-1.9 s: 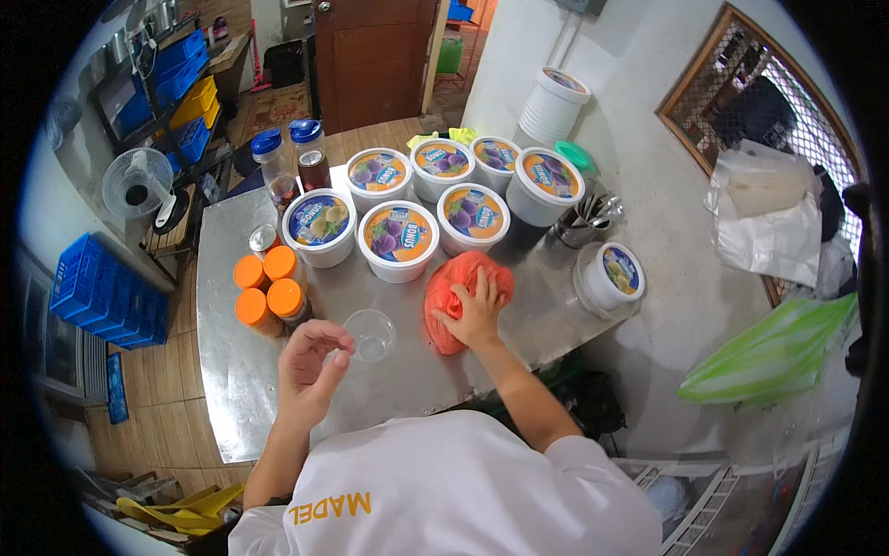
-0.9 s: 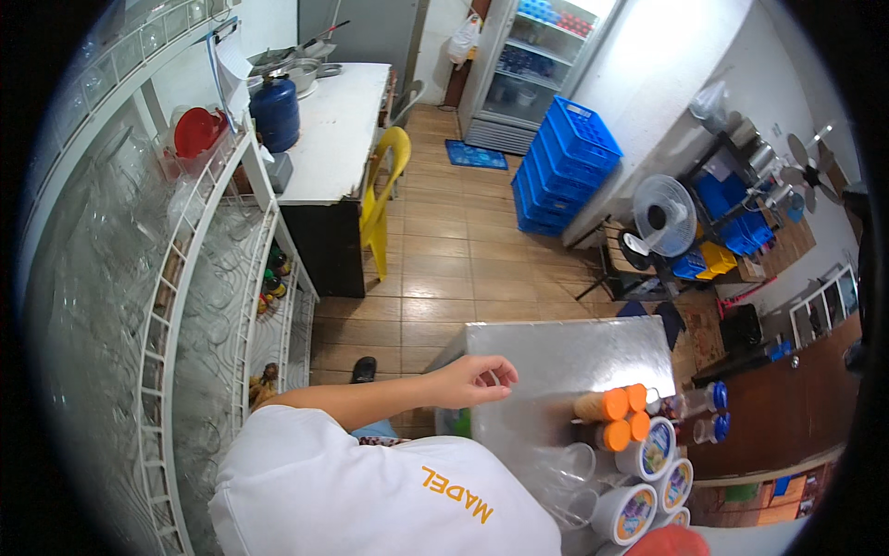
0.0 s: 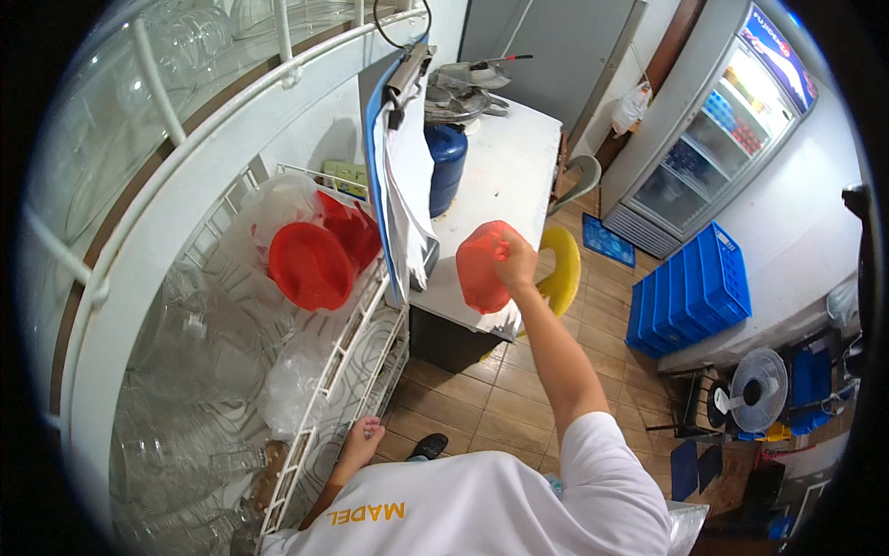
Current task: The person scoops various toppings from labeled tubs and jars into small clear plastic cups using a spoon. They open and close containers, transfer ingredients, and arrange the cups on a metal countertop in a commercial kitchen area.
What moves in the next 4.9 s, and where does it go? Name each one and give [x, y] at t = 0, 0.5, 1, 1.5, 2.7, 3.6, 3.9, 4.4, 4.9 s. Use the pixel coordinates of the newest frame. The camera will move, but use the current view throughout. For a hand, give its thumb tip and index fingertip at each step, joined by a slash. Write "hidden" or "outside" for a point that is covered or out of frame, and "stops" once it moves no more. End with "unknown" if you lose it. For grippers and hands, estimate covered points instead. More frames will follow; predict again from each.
left hand: [383, 429]/[376, 420] [382, 427]/[377, 416] [477, 372]/[475, 364] [594, 515]/[602, 508] outside outside outside outside outside
right hand: [496, 240]/[502, 246] [458, 294]/[480, 256] [524, 453]/[530, 440] outside outside outside outside outside outside

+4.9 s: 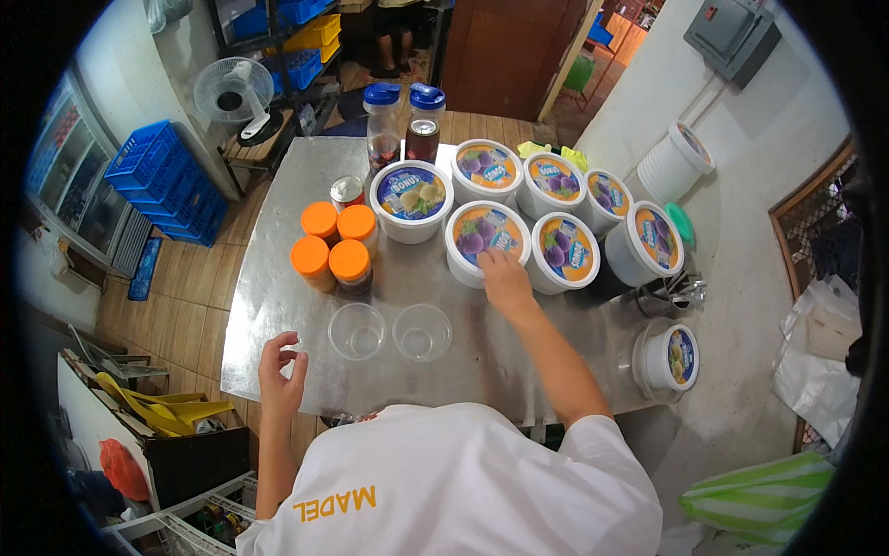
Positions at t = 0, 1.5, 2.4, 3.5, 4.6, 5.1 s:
orange and purple tub lid: [488, 238] [556, 220] stops
metal spoon: hidden hidden hidden [698, 293] [686, 307] [506, 243]
left hand: [302, 358]/[293, 337] [296, 340]/[291, 318] [296, 317]/[292, 298] [308, 318]/[303, 301] [431, 271]/[438, 251] [360, 350]/[355, 330]
right hand: [488, 278]/[486, 264] [548, 250]/[548, 242] [668, 289]/[681, 280] [693, 310]/[692, 307] [668, 333]/[683, 322] [527, 256]/[520, 246]

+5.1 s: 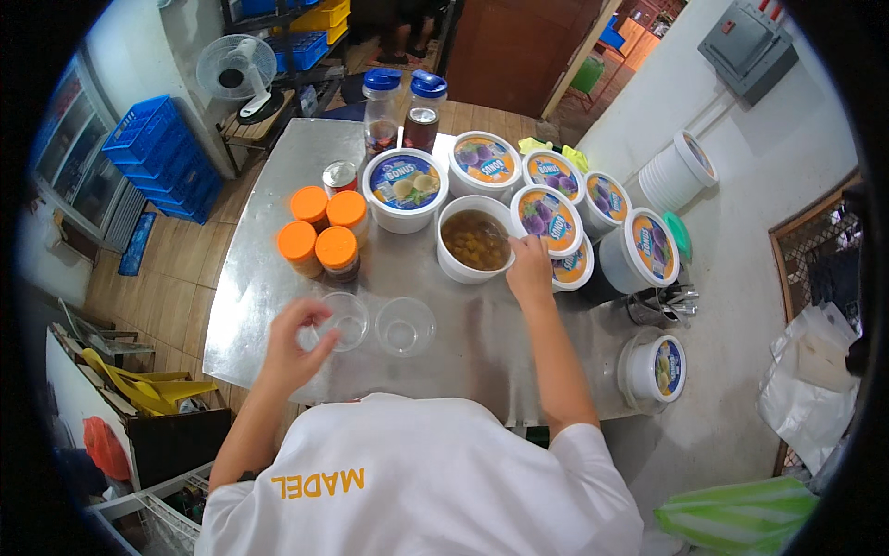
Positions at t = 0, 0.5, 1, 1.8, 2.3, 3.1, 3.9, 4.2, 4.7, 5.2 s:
clear plastic cup: [404, 327] [404, 327] [429, 303] [427, 287] [437, 273] [431, 282] [429, 282] [429, 283] [432, 279] [455, 293]
metal spoon: [497, 239] [483, 244] [476, 248] [479, 259] [474, 257] [476, 251] [474, 256] [467, 249] [477, 258] [483, 266]
left hand: [341, 341]/[336, 320] [403, 369]/[379, 322] [435, 332]/[406, 289] [435, 316]/[402, 278] [444, 303]/[412, 266] [439, 309]/[409, 273] [437, 310]/[407, 273] [437, 311]/[406, 275] [439, 308]/[408, 272] [460, 323]/[438, 276]
right hand: [518, 253]/[511, 243] [504, 254]/[494, 245] [489, 251]/[486, 245] [496, 267]/[496, 258] [503, 269]/[501, 258] [492, 250]/[490, 244] [491, 256]/[486, 252] [489, 254]/[486, 251] [503, 268]/[503, 262] [525, 279]/[519, 269]

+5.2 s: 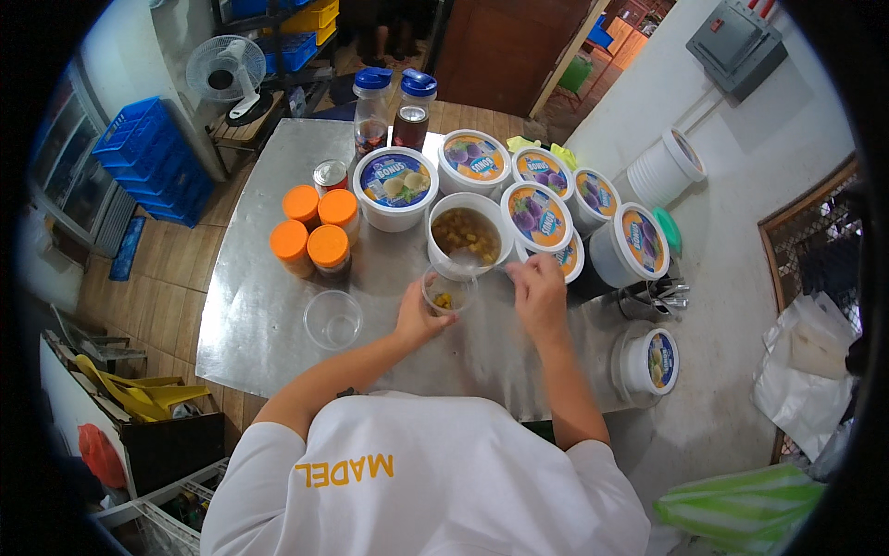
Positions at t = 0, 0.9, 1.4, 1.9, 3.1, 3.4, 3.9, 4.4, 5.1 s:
clear plastic cup: [333, 320] [345, 313] [391, 270] [403, 252] [401, 258] [399, 259] [400, 262] stops
metal spoon: [476, 263] [467, 249] [469, 253] [471, 243] [468, 252] [466, 248] [468, 251] [480, 248] [411, 262]
left hand: [454, 321]/[431, 274] [362, 341]/[330, 294] [396, 300]/[370, 254] [402, 284]/[380, 233] [407, 288]/[386, 241] [406, 289]/[385, 243] [406, 291]/[385, 244] [406, 289]/[385, 244] [405, 294]/[381, 250]
right hand: [519, 275]/[512, 266] [483, 247]/[480, 241] [487, 257]/[486, 253] [493, 254]/[499, 252] [485, 252]/[482, 248] [489, 249]/[487, 246] [494, 256]/[498, 252] [507, 258]/[512, 256] [454, 269]/[450, 272]

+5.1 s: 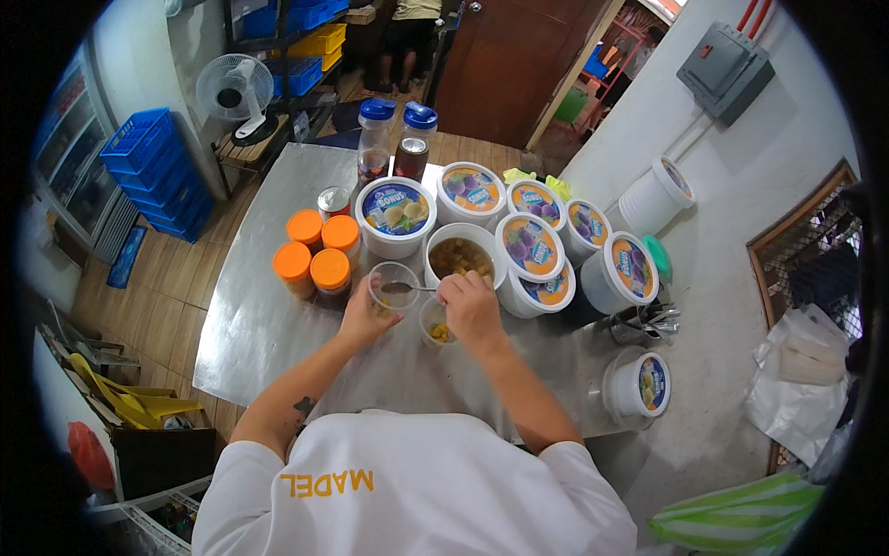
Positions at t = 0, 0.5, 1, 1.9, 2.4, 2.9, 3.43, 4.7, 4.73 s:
clear plastic cup: [392, 291] [369, 319] stops
orange and purple tub lid: [529, 246] [529, 246] [530, 245] [469, 259] stops
metal spoon: [407, 288] [471, 261] [474, 282] hidden hidden hidden hidden hidden hidden
metal spoon: hidden hidden hidden hidden hidden [669, 315] [661, 312] [664, 341] [663, 333]
left hand: [400, 320]/[378, 276] [385, 350]/[357, 301] [334, 370]/[313, 333] [304, 359]/[294, 331] [244, 299]/[233, 279] [241, 274]/[238, 251] [240, 264]/[237, 245] [382, 256]/[392, 238] [381, 254]/[390, 237]
right hand: [448, 295]/[444, 298] [497, 272]/[493, 266] [496, 269]/[499, 260] [486, 286]/[483, 279] [665, 330]/[666, 326] [647, 320]/[655, 314] [656, 314]/[660, 314] [637, 354]/[646, 346] [637, 350]/[646, 343]

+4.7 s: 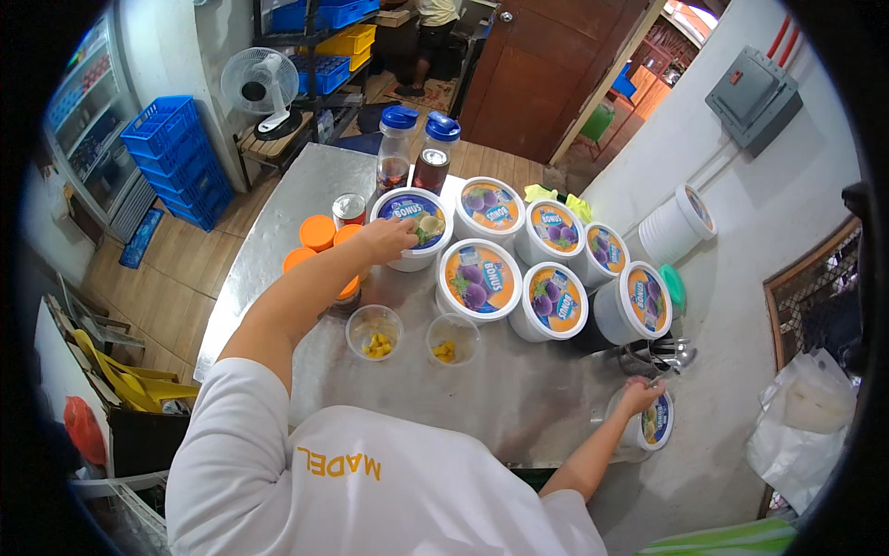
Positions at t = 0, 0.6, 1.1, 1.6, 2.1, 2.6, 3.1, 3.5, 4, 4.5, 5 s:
clear plastic cup: [375, 334] [375, 334] [375, 334] [375, 334] [375, 334] [375, 330] [397, 285] [399, 275] [402, 269] [399, 275] [349, 321]
blue-labeled tub lid: [413, 221] [414, 217] [419, 173] [269, 222] [281, 345] stops
metal spoon: [674, 366] [624, 320] [584, 325] [444, 213] [434, 224] [431, 233] [428, 235] [429, 229] [433, 238] [433, 214] [428, 227]
left hand: [396, 260]/[407, 245] [403, 252]/[409, 245] [402, 205]/[396, 191] [218, 252]/[235, 238] [247, 361]/[254, 358] [384, 363]/[358, 318] [411, 314]/[380, 278] [411, 303]/[380, 268] [415, 297]/[383, 263] [412, 301]/[381, 267] [365, 351]/[337, 311]
right hand: [645, 380]/[655, 374] [609, 333]/[612, 326] [583, 347]/[586, 337] [476, 222]/[468, 214] [450, 228]/[444, 220] [450, 236]/[444, 232] [445, 235]/[439, 233] [451, 231]/[445, 230] [462, 237]/[454, 231] [471, 220]/[463, 214] [443, 232]/[436, 226]

